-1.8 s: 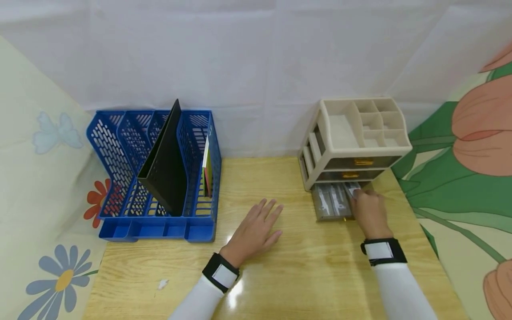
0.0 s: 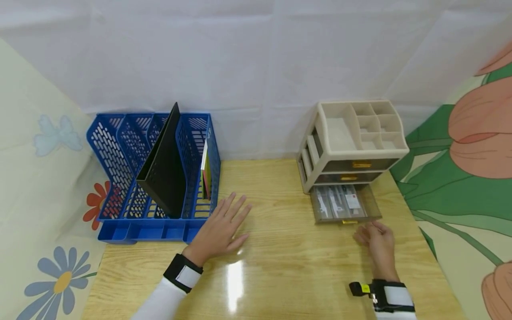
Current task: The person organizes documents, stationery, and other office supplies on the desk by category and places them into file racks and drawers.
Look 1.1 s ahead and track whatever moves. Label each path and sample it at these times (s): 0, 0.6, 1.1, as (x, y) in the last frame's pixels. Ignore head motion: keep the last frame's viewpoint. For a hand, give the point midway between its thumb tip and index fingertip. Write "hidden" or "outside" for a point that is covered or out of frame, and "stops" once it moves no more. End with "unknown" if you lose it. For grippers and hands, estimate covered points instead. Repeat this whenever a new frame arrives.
left hand: (259, 221) (252, 227) (248, 230)
right hand: (378, 222) (363, 215) (360, 201)

